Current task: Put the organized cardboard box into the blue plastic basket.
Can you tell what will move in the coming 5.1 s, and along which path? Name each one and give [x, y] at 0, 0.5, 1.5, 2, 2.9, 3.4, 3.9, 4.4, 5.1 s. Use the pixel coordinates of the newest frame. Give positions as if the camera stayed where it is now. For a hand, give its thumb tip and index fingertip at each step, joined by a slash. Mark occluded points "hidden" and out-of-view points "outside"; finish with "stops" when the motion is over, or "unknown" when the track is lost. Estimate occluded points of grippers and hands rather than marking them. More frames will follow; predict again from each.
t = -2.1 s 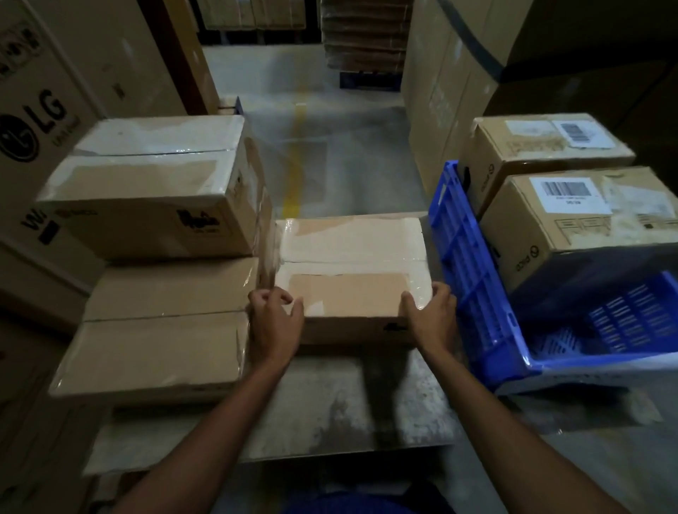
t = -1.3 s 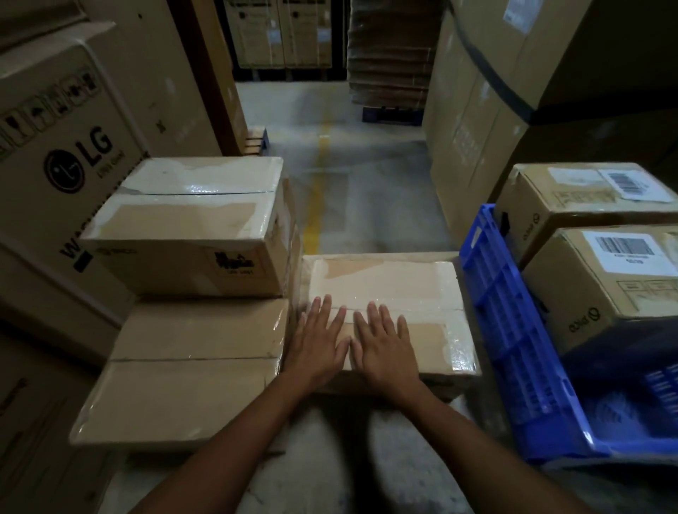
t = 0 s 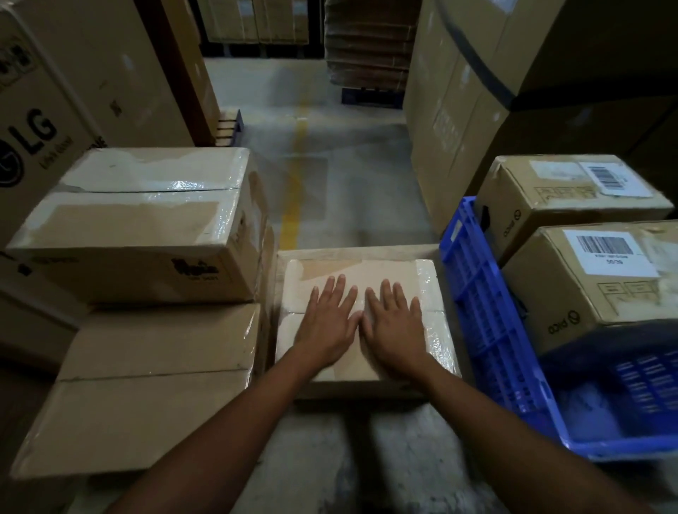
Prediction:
left hand: [357, 308]/[354, 282] [355, 325]/[351, 316] [397, 350]/[399, 317] [401, 325]/[398, 295] [313, 256]/[298, 249] [287, 311]/[280, 312] [312, 353]/[304, 321] [315, 313]/[315, 289] [344, 294]/[347, 269]
right hand: [362, 311]/[371, 284] [365, 332]/[377, 307] [403, 356]/[412, 323] [406, 317]/[414, 292] [418, 266]/[448, 245] [429, 303]/[447, 302] [329, 385]/[331, 332] [323, 314]/[328, 301] [349, 297]/[360, 264]

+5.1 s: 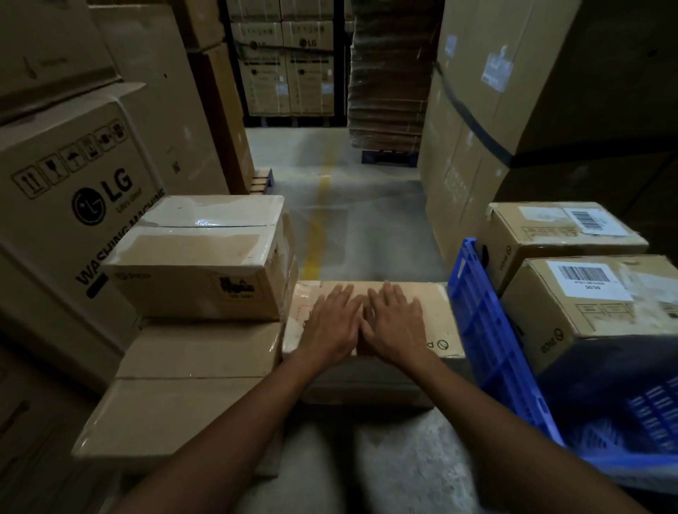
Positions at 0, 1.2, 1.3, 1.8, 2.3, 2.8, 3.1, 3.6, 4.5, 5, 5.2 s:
taped Pico cardboard box: [371, 337] [370, 338] [371, 339] [376, 339] [383, 318] [366, 335] [386, 314] [386, 323] stops
left hand: [358, 311]/[361, 292] [389, 324]/[394, 299] [387, 320]/[387, 299] [347, 305]/[336, 283] [337, 282]/[319, 276] [382, 216]/[384, 260] [350, 257]/[353, 252] [362, 312]/[364, 302] [388, 290]/[386, 270] [388, 273]/[385, 248] [377, 259]/[349, 239]
right hand: [361, 314]/[371, 288] [395, 318]/[401, 294] [395, 318]/[401, 294] [429, 319]/[444, 327] [416, 268]/[428, 244] [457, 241]/[449, 251] [426, 274]/[419, 257] [410, 321]/[406, 308] [392, 294]/[399, 275] [391, 277]/[397, 252] [413, 271]/[433, 260]

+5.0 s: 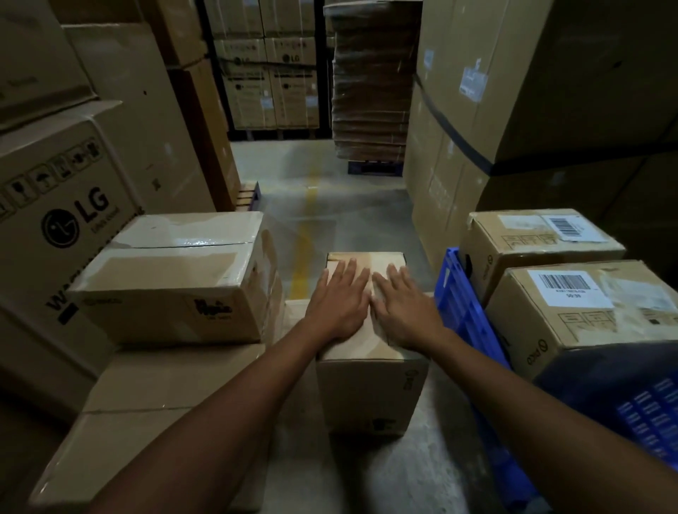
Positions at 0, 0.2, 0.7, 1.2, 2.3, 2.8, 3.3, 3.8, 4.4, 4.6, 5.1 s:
taped Pico cardboard box: [370, 339] [372, 340] [373, 341] [358, 378] [354, 348] [355, 355] [352, 352] [353, 354] [354, 352] [356, 350] [387, 354]
left hand: [369, 288]/[365, 263] [356, 274]/[328, 255] [294, 262]/[320, 267] [299, 349]/[331, 363] [283, 254]/[313, 266] [299, 306]/[319, 311] [308, 323]/[310, 318] [351, 340]/[343, 312] [348, 307]/[345, 283] [332, 300]/[318, 283] [322, 328]/[325, 316]
right hand: [371, 292]/[377, 266] [394, 285]/[414, 273] [440, 279]/[419, 297] [417, 354]/[395, 375] [424, 274]/[394, 293] [418, 308]/[396, 322] [390, 333]/[395, 316] [359, 334]/[362, 325] [355, 314]/[363, 292] [378, 314]/[389, 309] [357, 319]/[372, 307]

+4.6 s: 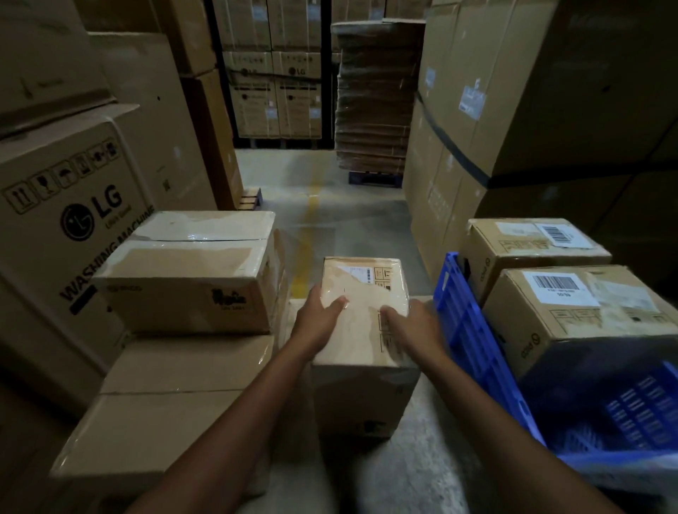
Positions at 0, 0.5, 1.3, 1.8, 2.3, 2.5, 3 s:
taped Pico cardboard box: [363, 341] [392, 346] [381, 369] [393, 382] [198, 446] [132, 431] [133, 376]
left hand: [342, 293]/[328, 278] [330, 321]/[333, 311] [327, 350]/[321, 334] [306, 350]/[294, 328] [84, 389]/[92, 395] [25, 377]/[27, 390] [54, 330]/[56, 323]
right hand: [384, 307]/[394, 304] [365, 311]/[379, 301] [426, 376]/[452, 360] [455, 392]/[487, 367] [289, 430]/[321, 394] [209, 415]/[245, 384] [178, 369]/[221, 332]

